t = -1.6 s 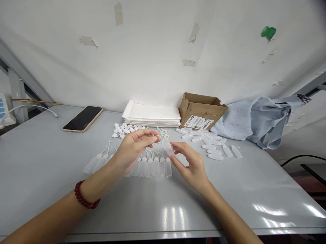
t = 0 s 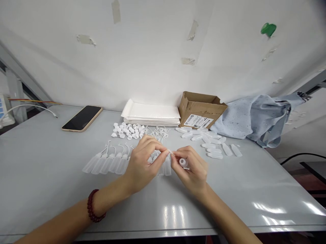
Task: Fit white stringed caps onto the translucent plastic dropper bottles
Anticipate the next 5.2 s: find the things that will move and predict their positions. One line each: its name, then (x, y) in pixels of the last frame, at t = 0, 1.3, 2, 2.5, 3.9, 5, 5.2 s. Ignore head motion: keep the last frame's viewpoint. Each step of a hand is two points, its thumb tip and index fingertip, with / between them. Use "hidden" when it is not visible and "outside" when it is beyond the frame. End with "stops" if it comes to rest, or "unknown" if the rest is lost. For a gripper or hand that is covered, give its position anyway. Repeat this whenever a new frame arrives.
translucent dropper bottle: (184, 163) (187, 151) (176, 159) (176, 160) (174, 163) (168, 152) (168, 156)
white stringed cap: (170, 152) (174, 155) (173, 153) (173, 155) (170, 159) (168, 147) (169, 148)
left hand: (167, 150)/(168, 155) (169, 155)/(174, 157) (168, 155)/(175, 155) (171, 157)/(174, 158) (167, 162)/(169, 162) (166, 159)/(170, 147) (167, 164)/(171, 146)
right hand: (174, 155)/(171, 158) (179, 150)/(175, 151) (171, 161)/(162, 149) (170, 163)/(162, 148) (167, 166)/(159, 148) (169, 152)/(168, 141) (169, 151)/(166, 144)

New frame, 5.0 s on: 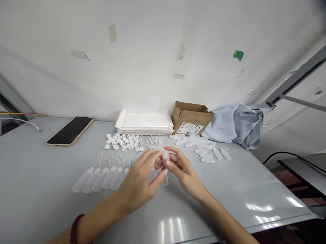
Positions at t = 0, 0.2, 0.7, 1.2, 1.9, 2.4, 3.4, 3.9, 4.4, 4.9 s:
translucent dropper bottle: (166, 161) (166, 165) (167, 172) (171, 175) stops
white stringed cap: (165, 156) (166, 157) (167, 163) (171, 166) stops
left hand: (163, 168)/(167, 156) (164, 173)/(168, 155) (165, 175)/(169, 161) (173, 182)/(171, 168) (172, 180)/(169, 169) stops
right hand: (166, 161)/(164, 150) (166, 160)/(163, 153) (166, 160)/(165, 163) (174, 166)/(179, 177) (174, 168)/(173, 174) (174, 168)/(174, 175) (174, 168)/(174, 175) (174, 168)/(173, 174) (174, 168)/(173, 174) (174, 171)/(178, 180)

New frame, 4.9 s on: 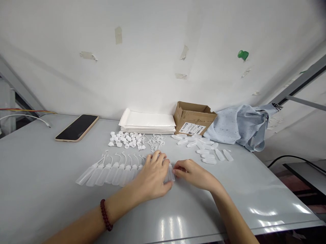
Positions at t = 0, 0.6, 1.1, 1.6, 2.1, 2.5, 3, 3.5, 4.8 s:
translucent dropper bottle: (209, 161) (209, 161) hidden hidden hidden (210, 161) (183, 135) (161, 131) (158, 144)
white stringed cap: hidden hidden hidden hidden (159, 136) (152, 135) (149, 136) (150, 135) (147, 143)
left hand: (172, 181)/(169, 169) (171, 181)/(170, 167) (159, 151)/(157, 148) (160, 145)/(157, 147) (158, 136)/(158, 140) (152, 134)/(152, 139) (149, 135)/(150, 139) (148, 135)/(150, 139) (145, 142)/(145, 146)
right hand: (175, 170)/(178, 178) (175, 170)/(176, 177) (195, 155)/(193, 157) (211, 161)/(201, 157) (212, 162)/(203, 158) (218, 164)/(208, 158) (190, 143)/(186, 144) (153, 136)/(154, 135) (159, 148)/(156, 142)

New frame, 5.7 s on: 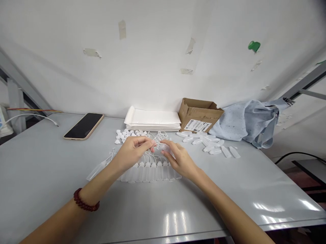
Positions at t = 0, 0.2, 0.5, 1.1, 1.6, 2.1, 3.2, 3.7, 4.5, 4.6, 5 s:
translucent dropper bottle: (166, 148) (166, 147) (167, 148) (168, 155) (171, 157) (175, 161) (185, 170) stops
white stringed cap: (154, 144) (154, 140) (166, 142) (168, 145) (169, 147) (172, 152) (180, 161) stops
left hand: (155, 140)/(155, 150) (146, 134)/(158, 144) (165, 159)/(169, 143) (165, 157)/(171, 144) (169, 162)/(171, 146) (174, 167)/(174, 151) (185, 177)/(180, 162) (185, 178)/(180, 163) (158, 141)/(162, 142) (156, 142)/(160, 142) (160, 143)/(160, 146)
right hand: (163, 152)/(159, 143) (162, 151)/(161, 142) (162, 151)/(166, 146) (170, 144)/(167, 146) (172, 145)/(167, 150) (175, 150)/(173, 155) (187, 163)/(188, 170) (187, 163)/(188, 169) (193, 143)/(188, 144) (195, 142)/(188, 138) (193, 144)/(185, 138)

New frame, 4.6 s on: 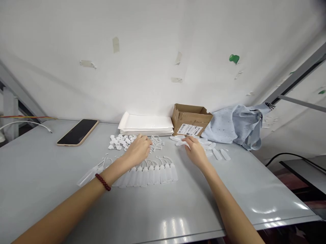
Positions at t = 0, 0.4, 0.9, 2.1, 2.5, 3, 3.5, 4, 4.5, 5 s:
translucent dropper bottle: (180, 144) (180, 144) (180, 144) (163, 150) (161, 154) (161, 157) (161, 158) (160, 159) (163, 155) (174, 159)
white stringed cap: hidden hidden (153, 141) (156, 146) (154, 150) (158, 152) (161, 151) (160, 153) (163, 149) (174, 150)
left hand: (149, 146)/(153, 147) (153, 148)/(153, 150) (151, 148)/(153, 151) (157, 145)/(157, 151) (158, 148)/(156, 157) (161, 151)/(157, 158) (162, 151)/(163, 158) (160, 151)/(161, 158) (161, 155)/(164, 149) (173, 162)/(174, 153)
right hand: (187, 145)/(181, 142) (185, 148)/(178, 142) (184, 148)/(177, 144) (166, 155)/(165, 146) (164, 158)/(164, 147) (160, 164)/(161, 146) (159, 166)/(160, 148) (158, 164)/(159, 153) (160, 161)/(165, 154) (171, 151)/(173, 152)

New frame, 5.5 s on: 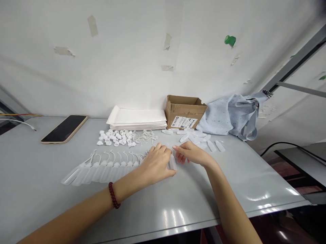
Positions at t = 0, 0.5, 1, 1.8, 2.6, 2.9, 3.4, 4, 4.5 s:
white stringed cap: (172, 153) (172, 157) (171, 158) (170, 159) (169, 159) (169, 159) (172, 158) (173, 156) hidden
translucent dropper bottle: (167, 132) (167, 132) (167, 132) (167, 132) (167, 132) (167, 132) (167, 132) (168, 131) (154, 155)
white stringed cap: hidden hidden hidden (143, 147) (139, 155) (139, 152) (132, 149) (134, 146) (143, 153)
left hand: (175, 170)/(171, 162) (174, 172)/(171, 163) (172, 173)/(170, 162) (144, 150)/(143, 156) (137, 157)/(141, 160) (140, 155)/(140, 159) (134, 153)/(134, 156) (135, 147)/(138, 150) (142, 153)/(144, 156)
right hand: (171, 147)/(177, 160) (174, 158)/(177, 163) (173, 159)/(177, 164) (174, 157)/(178, 164) (175, 160)/(175, 161) (176, 159)/(176, 161) (176, 150)/(177, 154) (167, 134)/(165, 131) (152, 157)/(151, 149)

